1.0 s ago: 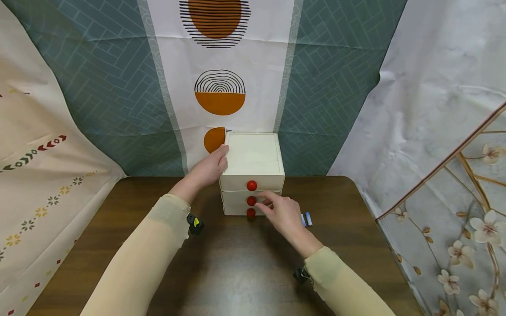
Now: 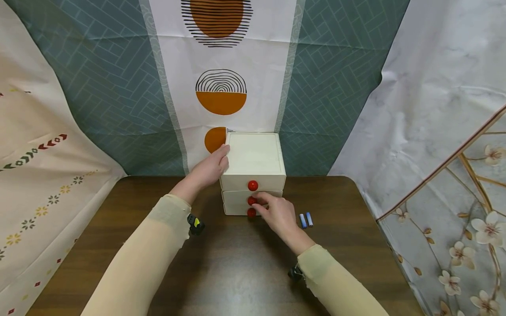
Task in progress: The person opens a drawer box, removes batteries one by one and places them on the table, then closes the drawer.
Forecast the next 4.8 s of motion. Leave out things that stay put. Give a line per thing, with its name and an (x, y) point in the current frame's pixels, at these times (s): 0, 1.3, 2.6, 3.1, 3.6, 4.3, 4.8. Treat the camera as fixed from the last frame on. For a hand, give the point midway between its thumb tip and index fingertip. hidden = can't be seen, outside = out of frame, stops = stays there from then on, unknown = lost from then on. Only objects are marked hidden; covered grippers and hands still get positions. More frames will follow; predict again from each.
white drawer with red knob: (251, 198) (250, 199) (250, 199) (252, 203) (252, 206) (253, 211) (252, 214)
right hand: (250, 202) (249, 202) (248, 203) (248, 209) (248, 216) (249, 224) (250, 230)

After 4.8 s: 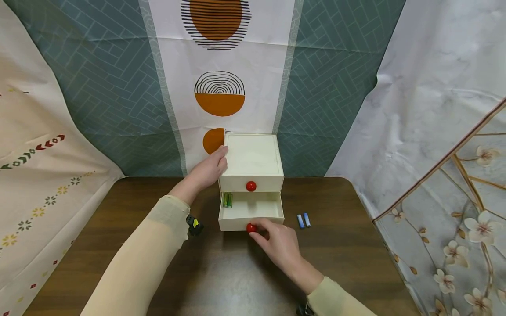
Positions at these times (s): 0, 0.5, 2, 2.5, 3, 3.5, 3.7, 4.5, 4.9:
right hand: (248, 230) (248, 236) (249, 249) (249, 251) (249, 253) (249, 252) (249, 253) (253, 247) (251, 237)

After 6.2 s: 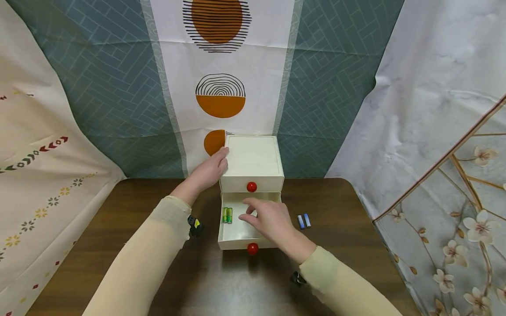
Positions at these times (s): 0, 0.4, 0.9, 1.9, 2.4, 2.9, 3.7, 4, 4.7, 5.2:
right hand: (239, 211) (235, 209) (232, 210) (227, 215) (227, 216) (227, 217) (229, 220) (228, 219) (231, 222) (234, 219)

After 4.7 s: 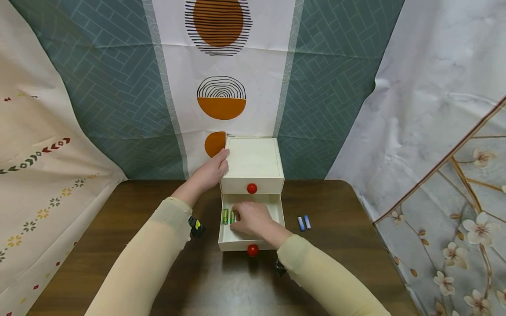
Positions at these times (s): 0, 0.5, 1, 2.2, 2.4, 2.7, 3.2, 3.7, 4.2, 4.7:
green battery: (232, 217) (236, 217) (243, 216) (262, 210) (268, 209) (275, 209) (285, 209) (292, 211) (301, 216) (306, 222)
right hand: (231, 223) (234, 220) (240, 219) (260, 215) (265, 215) (272, 212) (282, 213) (290, 213) (297, 219) (304, 225)

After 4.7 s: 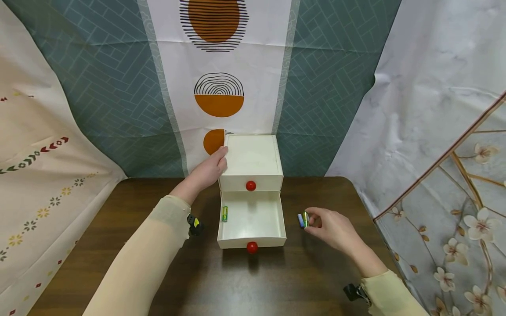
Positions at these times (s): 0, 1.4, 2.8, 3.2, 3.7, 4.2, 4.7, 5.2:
green battery: (305, 219) (305, 239) (304, 239) (304, 238) (311, 240) stops
right hand: (303, 222) (305, 242) (303, 242) (303, 241) (304, 239) (301, 227) (298, 223) (297, 219)

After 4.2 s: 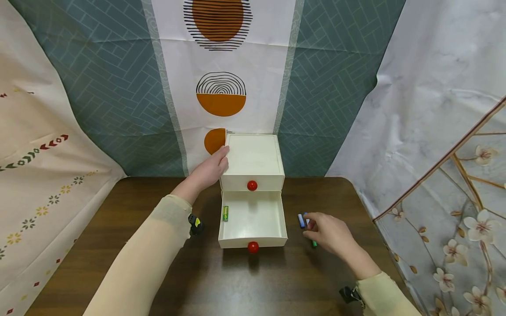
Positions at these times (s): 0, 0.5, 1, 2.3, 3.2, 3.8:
right hand: (302, 227) (299, 223) (298, 220) (267, 213) (247, 210) (235, 212)

